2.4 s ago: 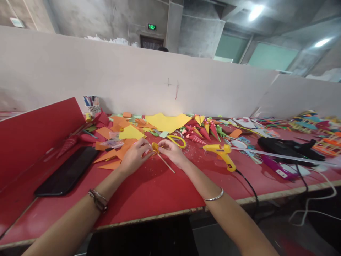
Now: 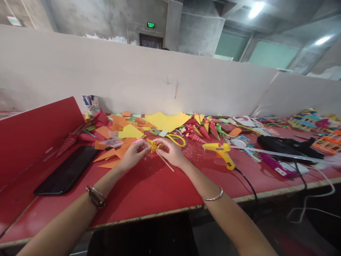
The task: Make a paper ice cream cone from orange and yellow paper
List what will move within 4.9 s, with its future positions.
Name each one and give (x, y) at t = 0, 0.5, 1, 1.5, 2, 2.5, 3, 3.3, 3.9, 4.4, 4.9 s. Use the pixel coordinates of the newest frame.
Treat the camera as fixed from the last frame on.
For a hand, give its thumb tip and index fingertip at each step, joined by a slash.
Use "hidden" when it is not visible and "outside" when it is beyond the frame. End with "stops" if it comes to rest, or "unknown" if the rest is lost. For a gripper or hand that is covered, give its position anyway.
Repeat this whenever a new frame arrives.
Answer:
left hand: (152, 148)/(151, 150) (153, 149)/(151, 151) (152, 148)/(150, 151) (146, 144)/(145, 146) (149, 146)/(149, 147) (152, 150)/(151, 152) (152, 154)/(152, 155) (151, 151)/(150, 154) (152, 153)/(150, 155) (153, 158)/(151, 161) (153, 158)/(148, 164)
right hand: (158, 150)/(152, 141) (161, 147)/(157, 145) (162, 147)/(159, 144) (166, 142)/(163, 144) (162, 143)/(160, 144) (160, 143)/(159, 142) (160, 150)/(157, 152) (162, 148)/(162, 152) (162, 149)/(164, 154) (161, 149)/(155, 147) (161, 151)/(163, 154)

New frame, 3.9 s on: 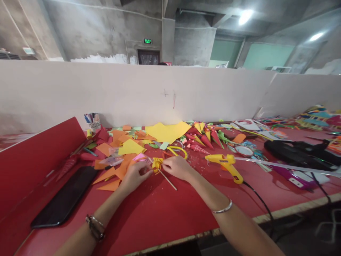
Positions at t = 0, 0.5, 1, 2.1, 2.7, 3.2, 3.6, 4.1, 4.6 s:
curled yellow paper fringe: (157, 164) (155, 165) (156, 168) (153, 164) (153, 165) (156, 163) (166, 156) (168, 152) (168, 152)
left hand: (153, 171)/(151, 173) (154, 176)/(152, 180) (154, 177)/(149, 183) (152, 171)/(154, 174) (152, 171)/(153, 175) (151, 170)/(153, 171) (147, 167)/(148, 168) (155, 157)/(154, 153) (159, 156)/(159, 151)
right hand: (163, 165)/(165, 170) (162, 165)/(156, 163) (162, 167)/(164, 170) (159, 164)/(160, 162) (158, 168)/(156, 161) (164, 160)/(162, 162) (170, 154)/(171, 156) (171, 151)/(171, 154) (171, 151)/(171, 153)

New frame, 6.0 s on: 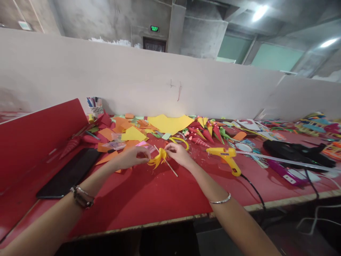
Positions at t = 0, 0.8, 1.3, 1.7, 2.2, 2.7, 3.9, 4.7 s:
curled yellow paper fringe: (163, 154) (158, 163) (159, 168) (159, 157) (158, 161) (159, 164) (161, 161) (159, 161)
curled yellow paper fringe: (155, 161) (152, 173) (151, 170) (152, 169) (153, 167) (155, 162) (151, 156) (146, 149)
left hand: (149, 161)/(150, 162) (146, 168)/(148, 170) (146, 164)/(148, 164) (152, 173)/(148, 173) (153, 171)/(151, 167) (153, 168)/(151, 169) (147, 161)/(145, 162) (141, 154)/(142, 156)
right hand: (165, 151)/(165, 152) (161, 157)/(160, 158) (161, 162)/(160, 164) (164, 155)/(163, 156) (163, 158)/(163, 160) (164, 161)/(163, 162) (166, 158)/(164, 158) (229, 164)/(230, 161)

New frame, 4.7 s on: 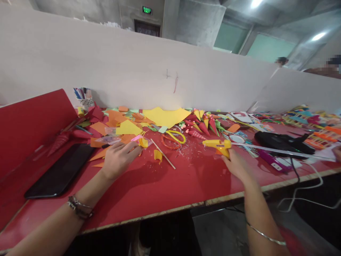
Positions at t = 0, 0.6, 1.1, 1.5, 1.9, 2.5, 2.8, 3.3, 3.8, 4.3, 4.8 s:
yellow hot glue gun: (221, 146) (190, 123) (175, 134) (175, 135) (175, 135) (176, 134) (177, 133) (177, 133) (180, 131) (220, 138) (219, 145)
curled yellow paper fringe: (143, 143) (146, 141) (147, 143) (148, 143) (149, 143) (150, 143) (150, 143) (150, 144) (147, 144) (145, 141) (144, 144)
right hand: (225, 156)/(226, 153) (183, 136)/(188, 127) (174, 146)/(176, 139) (176, 146)/(177, 142) (177, 146)/(178, 142) (179, 145)/(178, 139) (179, 144)/(178, 138) (180, 143)/(178, 137) (180, 141)/(181, 136) (217, 146)/(221, 143) (220, 157)/(224, 154)

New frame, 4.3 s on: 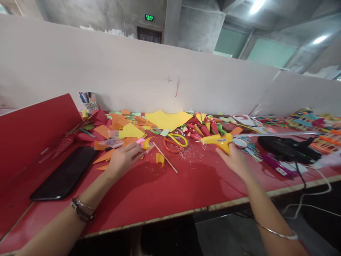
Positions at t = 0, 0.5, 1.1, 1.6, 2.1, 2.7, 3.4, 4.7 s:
yellow hot glue gun: (221, 142) (221, 149) stops
curled yellow paper fringe: (160, 159) (160, 159) (160, 159) (155, 158) (151, 161) (157, 151) (156, 152) (154, 150)
curled yellow paper fringe: (147, 144) (146, 147) (146, 152) (146, 153) (145, 151) (148, 150) (150, 151) (150, 153)
left hand: (143, 152)/(141, 153) (143, 154)/(140, 156) (143, 157)/(140, 160) (143, 158)/(141, 160) (142, 156)/(140, 158) (144, 158)/(143, 159) (146, 159)/(144, 159) (142, 156)/(141, 159)
right hand: (218, 150)/(222, 146) (221, 160)/(226, 157) (167, 155)/(165, 155) (160, 159)/(159, 159) (157, 158)/(154, 158) (163, 150)/(164, 152) (162, 152)/(163, 154) (159, 154)/(157, 147)

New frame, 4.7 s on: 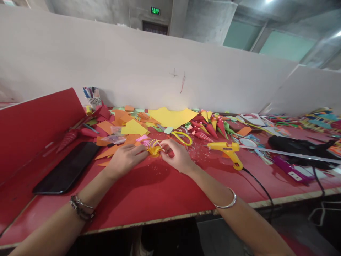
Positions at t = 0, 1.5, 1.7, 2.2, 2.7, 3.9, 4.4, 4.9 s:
curled yellow paper fringe: (157, 148) (159, 155) (158, 155) (157, 152) (157, 152) (156, 154) (156, 162) (156, 161)
curled yellow paper fringe: (153, 151) (156, 154) (155, 155) (154, 153) (154, 153) (154, 154) (154, 162) (154, 162)
left hand: (144, 154)/(144, 156) (150, 158)/(149, 157) (151, 159)/(150, 157) (149, 159)/(150, 160) (149, 159)/(150, 159) (151, 159)/(149, 159) (153, 159)/(150, 162) (154, 159)/(150, 164)
right hand: (162, 153)/(160, 145) (163, 153)/(160, 154) (161, 157)/(160, 157) (162, 155)/(160, 158) (163, 153)/(162, 156) (162, 156)/(159, 159) stops

